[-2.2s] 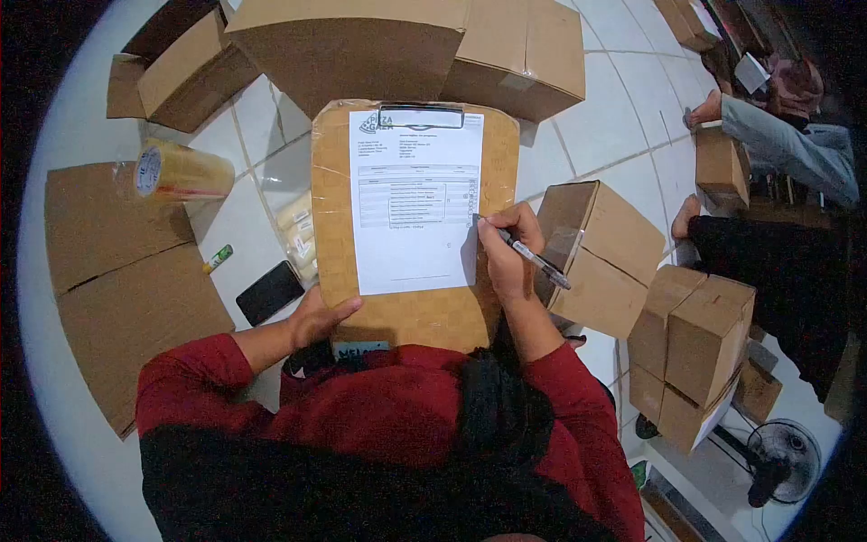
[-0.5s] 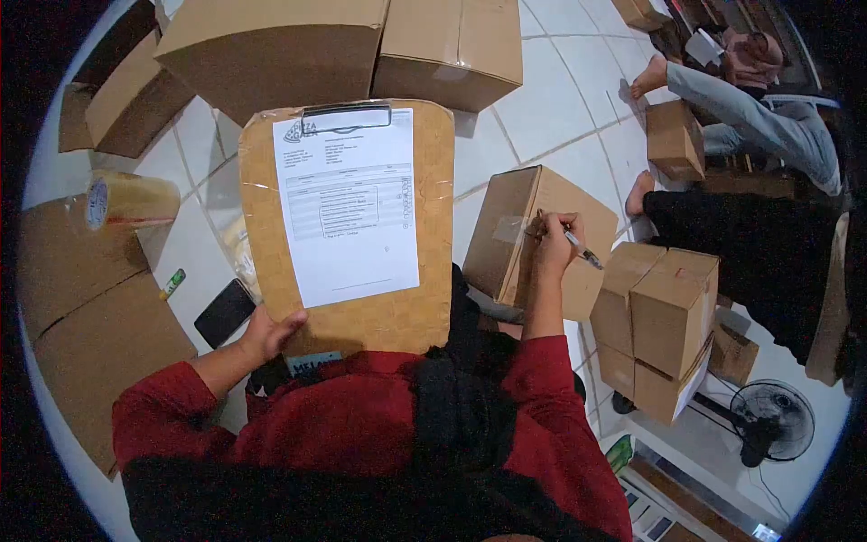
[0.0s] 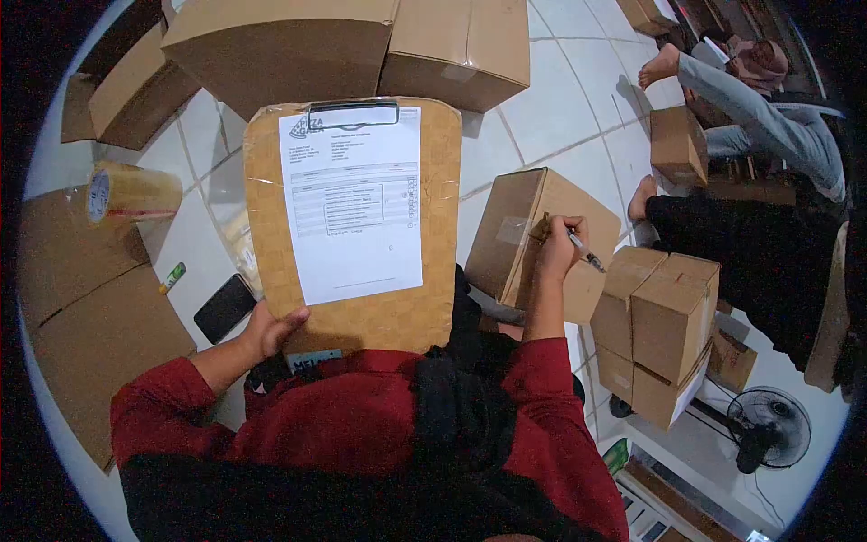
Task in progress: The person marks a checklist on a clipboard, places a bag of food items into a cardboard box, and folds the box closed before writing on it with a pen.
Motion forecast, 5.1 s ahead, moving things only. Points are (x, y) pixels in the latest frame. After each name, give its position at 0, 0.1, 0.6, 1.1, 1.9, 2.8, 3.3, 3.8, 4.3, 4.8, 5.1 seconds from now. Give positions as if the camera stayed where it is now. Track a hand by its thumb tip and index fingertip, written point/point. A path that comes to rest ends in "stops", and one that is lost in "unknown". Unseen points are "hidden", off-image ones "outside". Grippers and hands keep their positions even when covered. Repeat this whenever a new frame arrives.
brown clipboard with checklist: (355, 225) (355, 225) (356, 226) (355, 225) (355, 224) (359, 223) (359, 223) (358, 235) (508, 269) (593, 336) (580, 263)
black and clear pen: (577, 243) (577, 244) (579, 247) (593, 247) (585, 248) (472, 250) (480, 244) (475, 263) (580, 361) (603, 405) (609, 333)
clear bag of food rolls: (241, 248) (241, 248) (241, 248) (241, 248) (241, 248) (241, 248) (241, 248) (241, 248) (253, 227) (236, 205) (135, 197)
left hand: (302, 309)/(307, 293) (303, 308)/(307, 293) (303, 308)/(308, 292) (304, 309)/(307, 292) (305, 309)/(305, 289) (307, 311)/(305, 289) (308, 309)/(308, 287) (254, 224)/(252, 190) (291, 211)/(282, 181) (229, 217)/(200, 192) (90, 258)/(87, 167)
right hand: (553, 215)/(560, 226) (557, 215)/(564, 225) (555, 219)/(562, 226) (567, 217)/(574, 227) (566, 220)/(574, 230) (427, 229)/(439, 230) (432, 224)/(442, 224) (440, 260)/(442, 263) (558, 339)/(560, 321) (606, 392)/(610, 382) (608, 321)/(607, 311)

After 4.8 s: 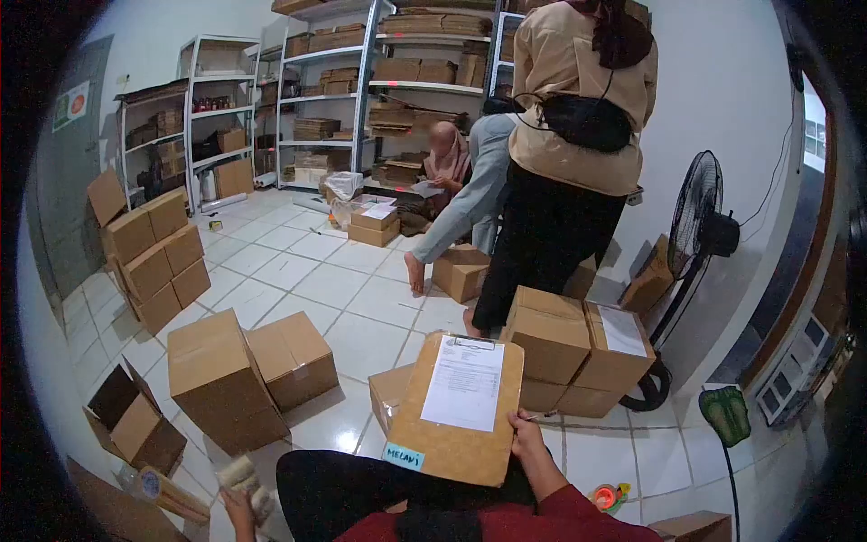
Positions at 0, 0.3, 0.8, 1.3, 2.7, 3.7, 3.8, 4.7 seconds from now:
brown clipboard with checklist: (457, 405) (435, 392) (430, 399) stops
black and clear pen: (524, 419) (498, 395) (530, 450) stops
clear bag of food rolls: (245, 489) (205, 413) (230, 224) (233, 218) (226, 283) (224, 289) (224, 288) (216, 288)
left hand: (244, 493)/(220, 486) (191, 426)/(179, 410) (221, 231)/(223, 221) (231, 222)/(222, 218) (224, 284)/(222, 282) (232, 290)/(217, 293) (231, 290)/(216, 293) (220, 286)/(222, 283)
right hand: (509, 413)/(507, 408) (484, 392)/(480, 390) (526, 439)/(527, 433) stops

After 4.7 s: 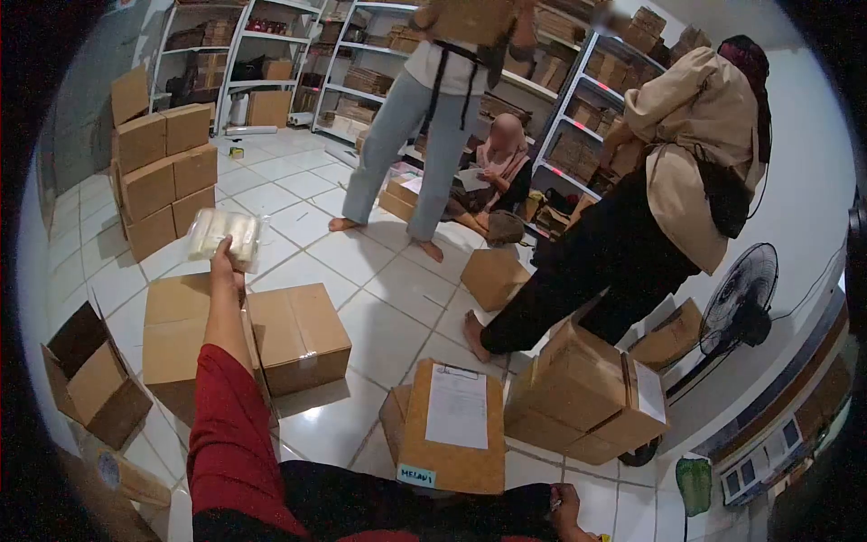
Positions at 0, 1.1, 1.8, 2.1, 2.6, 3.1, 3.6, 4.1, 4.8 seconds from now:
black and clear pen: (554, 505) (554, 487) (500, 447) (510, 444) (534, 397) (508, 403) (501, 408) stops
clear bag of food rolls: (226, 237) (330, 442) outside outside (348, 540) (346, 520) (340, 517) stops
left hand: (231, 236)/(234, 231) (275, 408)/(292, 405) outside outside (319, 525)/(308, 526) (311, 503)/(301, 508) (307, 498)/(297, 507) stops
right hand: (554, 489)/(554, 488) (551, 478)/(551, 472) (495, 456)/(505, 441) (503, 445)/(506, 431) (512, 387)/(505, 390) (487, 393)/(491, 394) (477, 403)/(486, 405) stops

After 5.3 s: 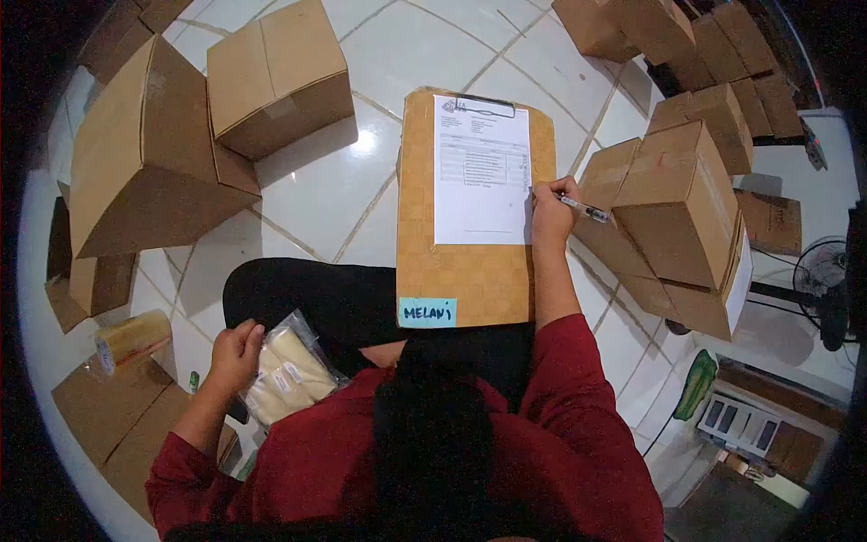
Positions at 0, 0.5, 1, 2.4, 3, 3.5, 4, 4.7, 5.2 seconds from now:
brown clipboard with checklist: (474, 203) (474, 203) (483, 203) (704, 208) stops
black and clear pen: (572, 203) (601, 234) (567, 271) (603, 294) hidden hidden hidden hidden hidden
clear bag of food rolls: (287, 373) (280, 401) (281, 463) (317, 503) stops
foldable cardboard mailer box: hidden hidden hidden hidden hidden hidden (768, 487) (631, 431) outside
left hand: (260, 328)/(251, 341) (260, 333)/(255, 341) (271, 392)/(262, 370) (270, 382)/(247, 321) unknown
right hand: (537, 183)/(549, 192) (594, 227)/(593, 219) (546, 279)/(544, 275) (597, 310)/(601, 306) (582, 311)/(585, 307) (638, 453)/(693, 430) (683, 503)/(733, 470) (744, 462)/(748, 346) (661, 507)/(731, 453)

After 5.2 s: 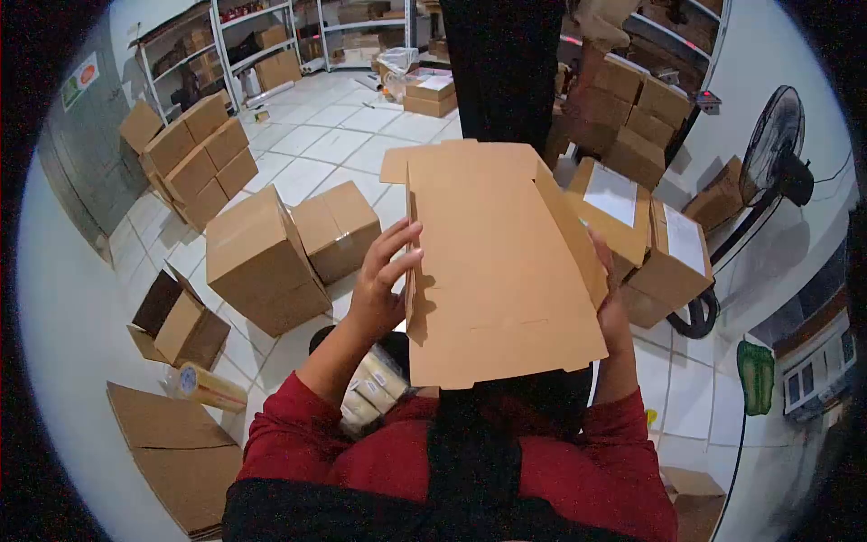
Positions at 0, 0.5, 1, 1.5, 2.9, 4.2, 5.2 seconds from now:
foldable cardboard mailer box: (499, 264) (488, 340) (492, 324) (466, 319) (468, 323) (470, 296) (472, 298)
left hand: (429, 281)/(419, 249) (420, 396)/(428, 354) (415, 354)/(404, 342) (399, 351)/(390, 342) (422, 392)/(420, 346) (425, 347)/(416, 322) (450, 365)/(451, 358)
right hand: (570, 279)/(590, 232) (574, 370)/(557, 338) (561, 360)/(575, 331) (551, 368)/(539, 348) (519, 392)/(515, 345) (500, 351)/(521, 316) (475, 365)/(477, 358)

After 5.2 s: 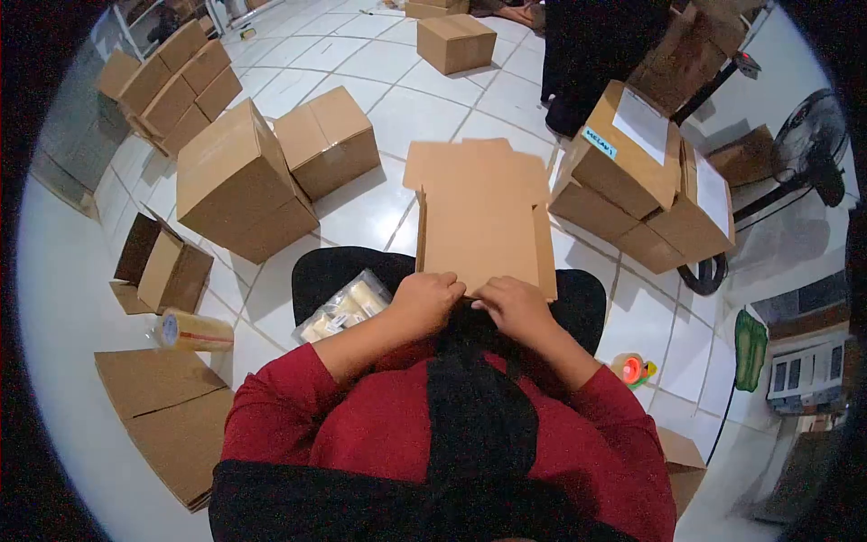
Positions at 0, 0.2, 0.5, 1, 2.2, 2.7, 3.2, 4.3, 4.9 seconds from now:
clear bag of food rolls: (345, 312) (345, 312) (345, 312) (345, 312) (396, 240) (478, 207) (471, 213) (483, 316) (485, 326)
foldable cardboard mailer box: (481, 224) (485, 233) (489, 229) (469, 183) (463, 171) (464, 177) (465, 177) (489, 243) (498, 244)
left hand: (452, 302)/(453, 294) (463, 307)/(459, 301) (467, 302)/(464, 296) (460, 250)/(462, 243) (371, 263)/(351, 247) (437, 194)/(417, 182) (421, 207)/(417, 200) (411, 286)/(407, 245) (404, 280)/(409, 235)
right hand: (481, 305)/(484, 296) (496, 308)/(496, 303) (565, 287)/(557, 279) (695, 475)/(697, 477) (444, 244)/(453, 220) (523, 203)/(534, 196) (518, 207)/(517, 199) (576, 273)/(575, 239) (582, 284)/(581, 249)

